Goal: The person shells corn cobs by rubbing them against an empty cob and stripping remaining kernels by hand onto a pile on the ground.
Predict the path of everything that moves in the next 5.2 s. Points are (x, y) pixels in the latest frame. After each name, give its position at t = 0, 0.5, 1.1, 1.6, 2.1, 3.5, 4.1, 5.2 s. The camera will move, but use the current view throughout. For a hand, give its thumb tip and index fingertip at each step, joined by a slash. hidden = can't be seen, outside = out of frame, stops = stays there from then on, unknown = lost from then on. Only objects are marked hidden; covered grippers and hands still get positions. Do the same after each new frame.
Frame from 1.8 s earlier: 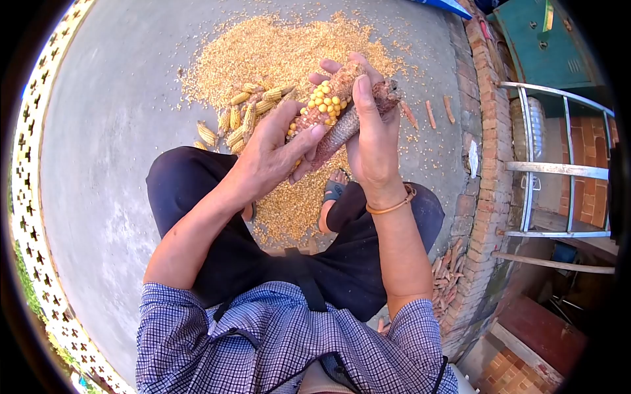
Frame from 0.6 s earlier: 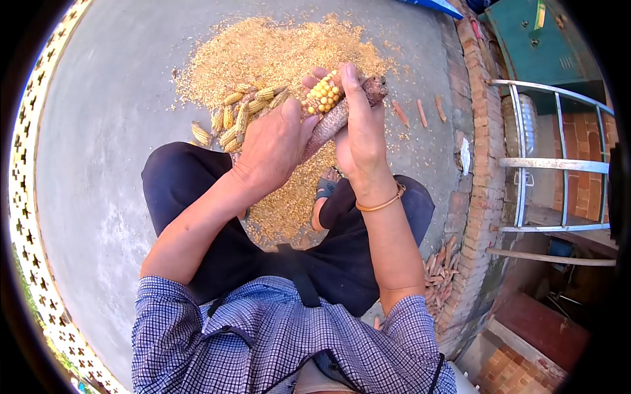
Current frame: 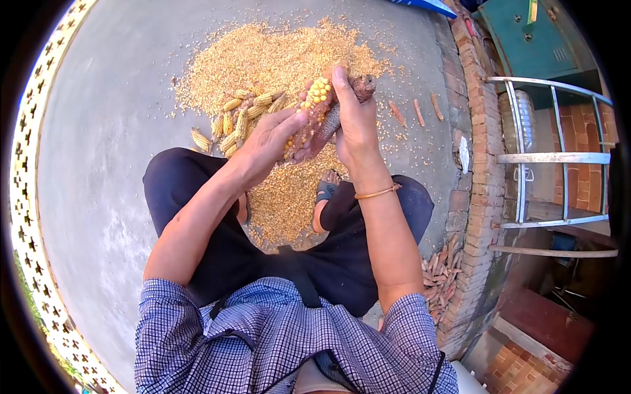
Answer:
partly shelled corn cob: (310, 113) (324, 118) (305, 112) (309, 120) (311, 110) (311, 115) (319, 121) (314, 109)
dark worn empty corn cob: (333, 118) (337, 130) (327, 120) (329, 124) (332, 118) (333, 119) (360, 96) (339, 117)
left hand: (306, 112)/(312, 123) (312, 140)/(316, 104) (298, 132)/(292, 121) (316, 144)/(315, 137) (309, 130)/(292, 123) (312, 116)/(316, 128) (320, 124)/(324, 146) (308, 116)/(306, 134)
right hand: (338, 71)/(325, 79) (345, 73)/(337, 80) (334, 71)/(320, 78) (334, 71)/(329, 88) (341, 71)/(325, 76) (338, 70)/(326, 78) (343, 75)/(337, 93) (346, 68)/(334, 80)

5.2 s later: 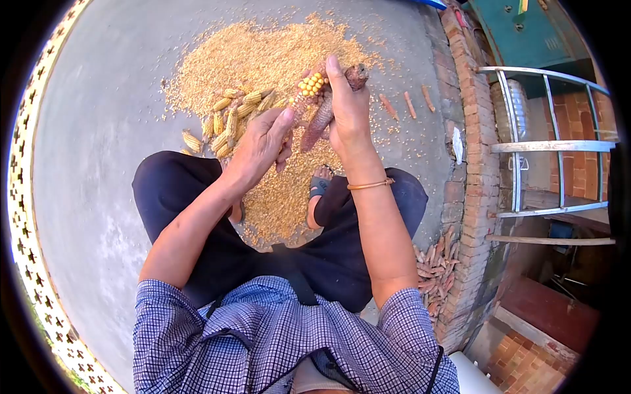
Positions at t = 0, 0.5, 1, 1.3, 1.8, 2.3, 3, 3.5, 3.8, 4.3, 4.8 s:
partly shelled corn cob: (300, 104) (312, 108) (293, 99) (293, 96) (306, 103) (293, 93) (289, 93) (280, 91) (290, 93) (283, 90) (281, 90)
dark worn empty corn cob: (326, 111) (328, 121) (318, 108) (317, 106) (351, 85) (322, 103) (329, 114) (330, 106) (331, 112) (308, 118) (311, 117)
left hand: (294, 112)/(293, 130) (313, 124)/(295, 122) (288, 108)/(292, 120) (292, 111)/(278, 93) (306, 122)/(295, 110) (271, 92)/(300, 105) (277, 103)/(279, 104) (257, 90)/(290, 110) (267, 93)/(290, 109) (266, 94)/(279, 103) (269, 100)/(276, 101)
right hand: (331, 61)/(320, 74) (344, 64)/(332, 79) (323, 58)/(311, 71) (334, 57)/(318, 61) (327, 67)/(325, 75) (332, 56)/(320, 64) (325, 80)/(315, 74) (324, 69)/(317, 68) (324, 74)/(318, 70) (298, 87)/(291, 76) (303, 90)/(290, 74)

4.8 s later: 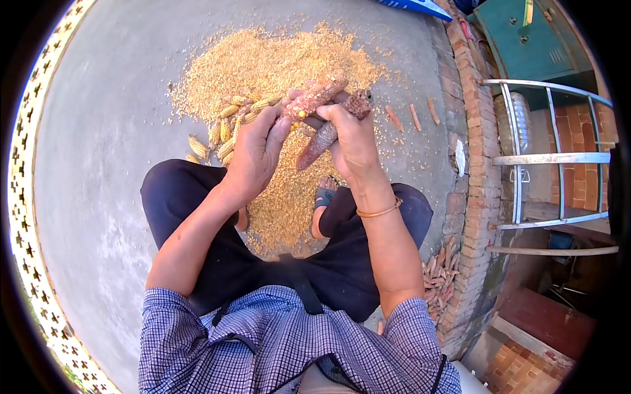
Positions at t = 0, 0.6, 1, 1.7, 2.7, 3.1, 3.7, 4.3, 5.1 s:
partly shelled corn cob: (299, 105) (292, 106) (295, 105) (298, 108) (291, 108) (300, 111) (306, 116) (311, 114) (318, 113)
dark worn empty corn cob: (327, 134) (319, 136) (318, 136) (320, 138) (324, 141) (325, 145) (313, 147) (317, 146) (337, 129)
left hand: (287, 115)/(292, 115) (273, 102)/(292, 115) (272, 104)/(295, 118) (274, 105)/(293, 121) (272, 104)/(300, 128) (285, 110)/(308, 136) (295, 118)/(305, 134) (297, 105)/(316, 123) (308, 126)/(306, 132)
right hand: (321, 107)/(308, 89) (307, 108)/(308, 88) (310, 108)/(305, 91) (312, 111)/(305, 94) (312, 110)/(309, 92) (310, 116)/(304, 101) (305, 97)/(299, 93) (312, 86)/(321, 92) (344, 83)/(338, 84)

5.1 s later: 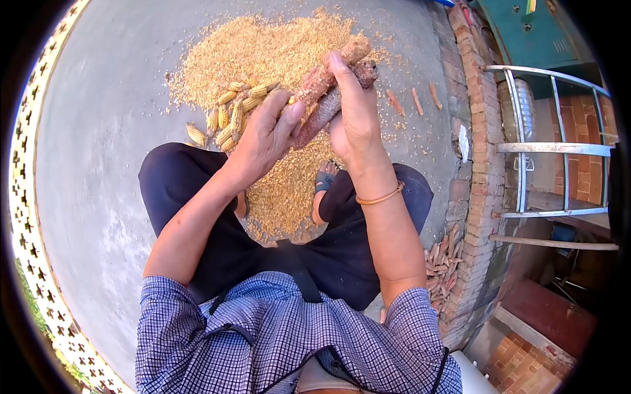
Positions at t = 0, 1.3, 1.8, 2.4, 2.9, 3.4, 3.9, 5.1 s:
partly shelled corn cob: (310, 91) (303, 90) (289, 72) (250, 93) (279, 104) (317, 111) (308, 108) (287, 114)
dark worn empty corn cob: (329, 106) (315, 114) (325, 116) (339, 122) (327, 113) (359, 86) (333, 107) (341, 102)
left hand: (300, 104)/(299, 111) (286, 85)/(309, 93) (277, 85)/(277, 80) (245, 77)/(278, 82) (280, 93)/(297, 101) (321, 121)/(318, 126) (307, 111)/(305, 121) (276, 94)/(309, 118)
right hand: (336, 59)/(329, 60) (320, 59)/(317, 67) (333, 65)/(335, 64) (349, 64)/(340, 70) (331, 60)/(331, 53) (331, 64)/(326, 73) (340, 52)/(326, 61) (347, 54)/(331, 60)

